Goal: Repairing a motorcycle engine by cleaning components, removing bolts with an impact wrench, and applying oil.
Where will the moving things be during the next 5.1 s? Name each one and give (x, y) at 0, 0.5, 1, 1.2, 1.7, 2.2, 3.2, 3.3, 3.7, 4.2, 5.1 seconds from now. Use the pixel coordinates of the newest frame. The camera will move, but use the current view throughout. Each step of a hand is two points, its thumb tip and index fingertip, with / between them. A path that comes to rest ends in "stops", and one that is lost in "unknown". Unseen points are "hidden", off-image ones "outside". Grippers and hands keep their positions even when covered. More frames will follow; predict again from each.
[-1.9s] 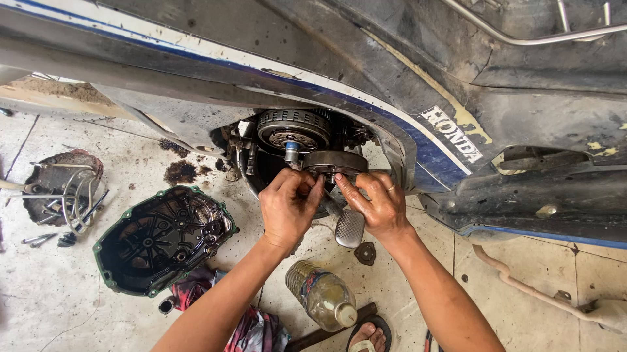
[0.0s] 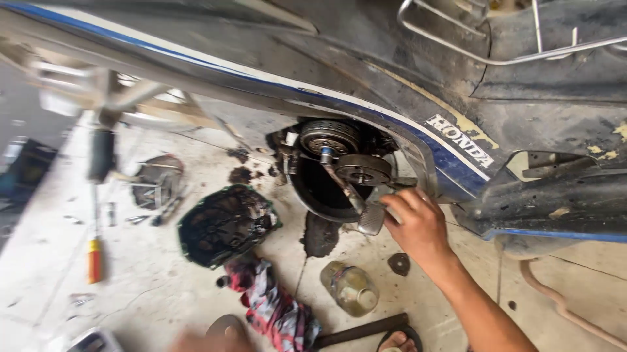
yellow and black cordless impact wrench: (25, 171) (25, 171) (25, 171) (25, 171) (25, 171) (25, 171) (25, 171) outside outside outside outside
red patterned rag: (269, 305) (269, 305) (269, 305) (297, 317) (270, 339) (282, 328) hidden hidden hidden (302, 288) (302, 288)
long silver socket with blue band: hidden outside outside outside outside outside outside outside outside outside (257, 313)
right hand: (384, 213)/(383, 200) outside/(419, 338) outside (300, 290)/(301, 299) (256, 311)/(252, 306) (298, 284)/(290, 282) unknown

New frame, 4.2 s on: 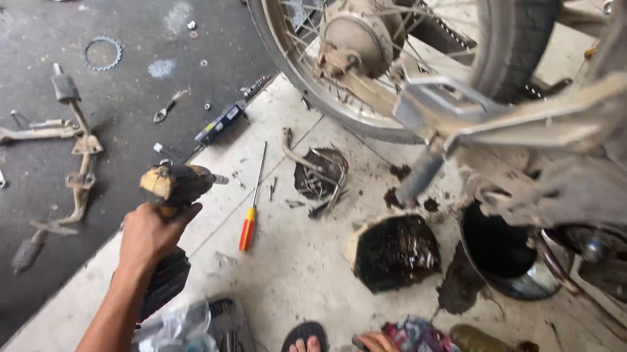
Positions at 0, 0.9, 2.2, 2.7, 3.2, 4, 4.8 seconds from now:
yellow and black cordless impact wrench: (170, 205) outside (501, 302) (495, 291) (476, 282) (474, 278) (489, 284)
long silver socket with blue band: (219, 180) outside hidden hidden hidden hidden hidden
chrome socket with blue band: (588, 277) (588, 277) (588, 277) (588, 277) (529, 253) (526, 249) (539, 250)
left hand: (194, 212)/(177, 214) outside (518, 306)/(496, 290) (509, 296)/(493, 280) (453, 282)/(476, 261) (450, 284)/(473, 259) (495, 287)/(487, 265)
right hand: (359, 348)/(359, 339) outside (597, 323)/(599, 313) (610, 324)/(611, 309) (592, 313)/(596, 302) (570, 249)/(580, 242) (576, 247)/(581, 242)

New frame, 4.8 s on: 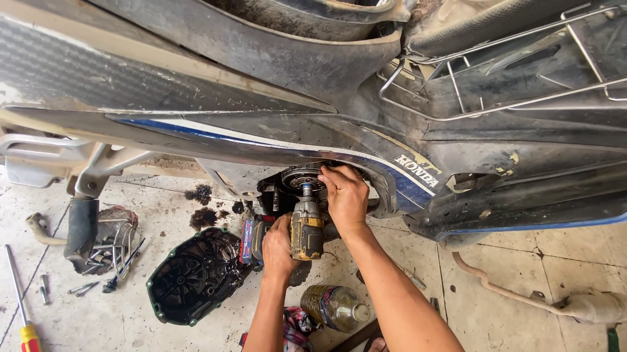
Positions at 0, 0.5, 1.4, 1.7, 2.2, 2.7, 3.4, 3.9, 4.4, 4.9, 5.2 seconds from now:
yellow and black cordless impact wrench: (299, 235) (299, 235) (304, 235) (304, 235) (309, 261) (349, 249) (205, 308) (221, 279) (243, 306) outside outside
chrome socket with blue band: (307, 190) (307, 190) (307, 189) (307, 187) (314, 206) (234, 307) hidden hidden hidden hidden hidden
wide grey steel socket: hidden hidden hidden hidden hidden hidden hidden hidden hidden (344, 285) (359, 308)
left hand: (304, 234)/(295, 219) (305, 236)/(294, 219) (315, 231)/(303, 216) (311, 230)/(303, 225) (322, 255)/(312, 242) (274, 269)/(280, 265) (236, 309)/(234, 303) (255, 285)/(253, 283) (291, 293)/(288, 289) (323, 341)/(319, 337) outside
right hand: (319, 176)/(320, 170) (321, 175)/(321, 169) (322, 176)/(323, 169) (320, 175)/(323, 168) (312, 195)/(322, 175) (231, 342)/(219, 320) outside/(277, 347) outside (320, 303)/(315, 311) (366, 278)/(353, 268) (358, 288)/(349, 294)

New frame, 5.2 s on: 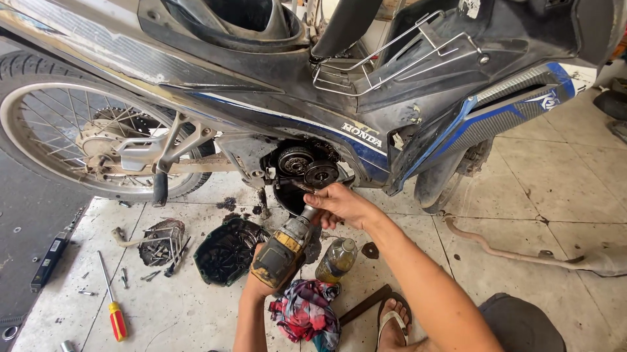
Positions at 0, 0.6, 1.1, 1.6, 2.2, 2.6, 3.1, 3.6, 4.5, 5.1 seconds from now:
yellow and black cordless impact wrench: (280, 254) (288, 244) (284, 236) (295, 231) (311, 221) (309, 216) stops
wide grey steel socket: (310, 211) (298, 198) (293, 197) (308, 195) (319, 187) (316, 184) stops
left hand: (292, 250)/(288, 245) (292, 243)/(288, 242) (285, 230)/(287, 220) (294, 226)/(295, 220) (303, 215)/(301, 204) (300, 210)/(300, 201) (299, 210)/(299, 201) (300, 212)/(299, 202) stops
right hand: (306, 196)/(308, 211) (311, 170)/(311, 167) (304, 201)/(311, 200) (321, 193)/(319, 186) (322, 194)/(321, 196) (321, 190)/(321, 201) (317, 189)/(313, 198) (318, 187)/(312, 194) (318, 188)/(314, 196) (319, 182)/(311, 191)

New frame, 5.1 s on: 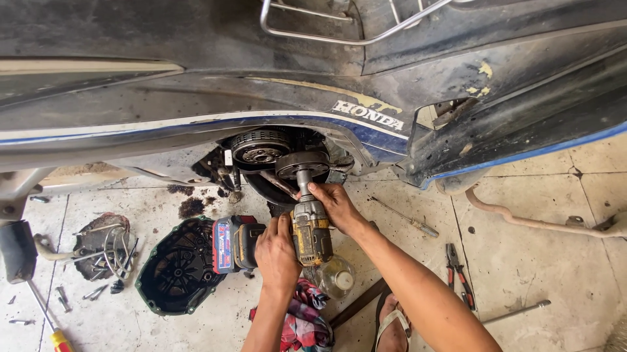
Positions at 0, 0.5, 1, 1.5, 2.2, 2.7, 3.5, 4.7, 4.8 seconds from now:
yellow and black cordless impact wrench: (300, 236) (301, 234) (303, 233) (305, 232) (305, 233) (306, 233) (252, 285) outside outside
wide grey steel socket: (304, 180) (306, 180) (305, 178) (305, 178) (304, 177) (305, 179) (264, 205) outside outside
left hand: (281, 233)/(280, 213) (291, 238)/(286, 218) (296, 235)/(291, 218) (307, 247)/(292, 220) (301, 233)/(298, 222) (306, 233)/(298, 207) (224, 289)/(212, 252) (58, 336)/(44, 335) (65, 335)/(53, 336)
right hand: (309, 187)/(299, 196) (313, 186)/(302, 198) (314, 184)/(301, 197) (312, 186)/(299, 198) (311, 186)/(302, 198) (309, 191)/(299, 197) (307, 187)/(302, 208) outside outside

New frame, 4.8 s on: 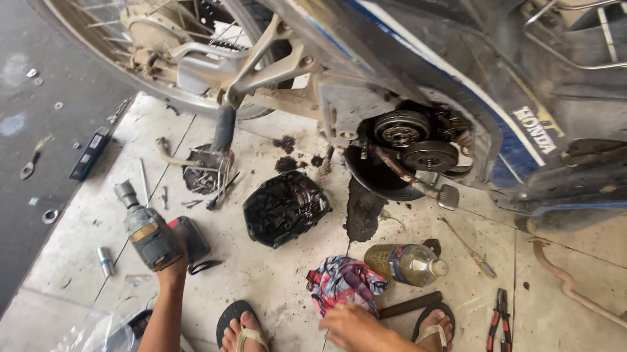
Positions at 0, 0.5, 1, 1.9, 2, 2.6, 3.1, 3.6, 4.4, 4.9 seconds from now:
yellow and black cordless impact wrench: (160, 240) (185, 213) stops
red patterned rag: (345, 285) (345, 285) (350, 289) (305, 255) stops
wide grey steel socket: (125, 193) (145, 175) (145, 175) (145, 175) (145, 175) (145, 175) (145, 175) hidden hidden hidden
dark triangular cover plate: (431, 246) hidden hidden (424, 241) (424, 253) (437, 238) (423, 166) stops
left hand: (213, 207)/(204, 203) (140, 347)/(125, 339) (215, 339)/(212, 326) (356, 242)/(367, 228) (381, 227)/(388, 209) (391, 204)/(389, 193) (421, 173)/(424, 163) (421, 161)/(420, 156) (422, 163)/(417, 166) (426, 161)/(420, 165)
right hand: (331, 336)/(323, 328) (364, 291)/(343, 280) (372, 298)/(348, 277) (442, 255)/(442, 237) (435, 268)/(436, 244) (453, 240)/(455, 224) (457, 169)/(459, 162) (443, 166)/(449, 162) (450, 163)/(448, 162) (454, 160)/(453, 160)

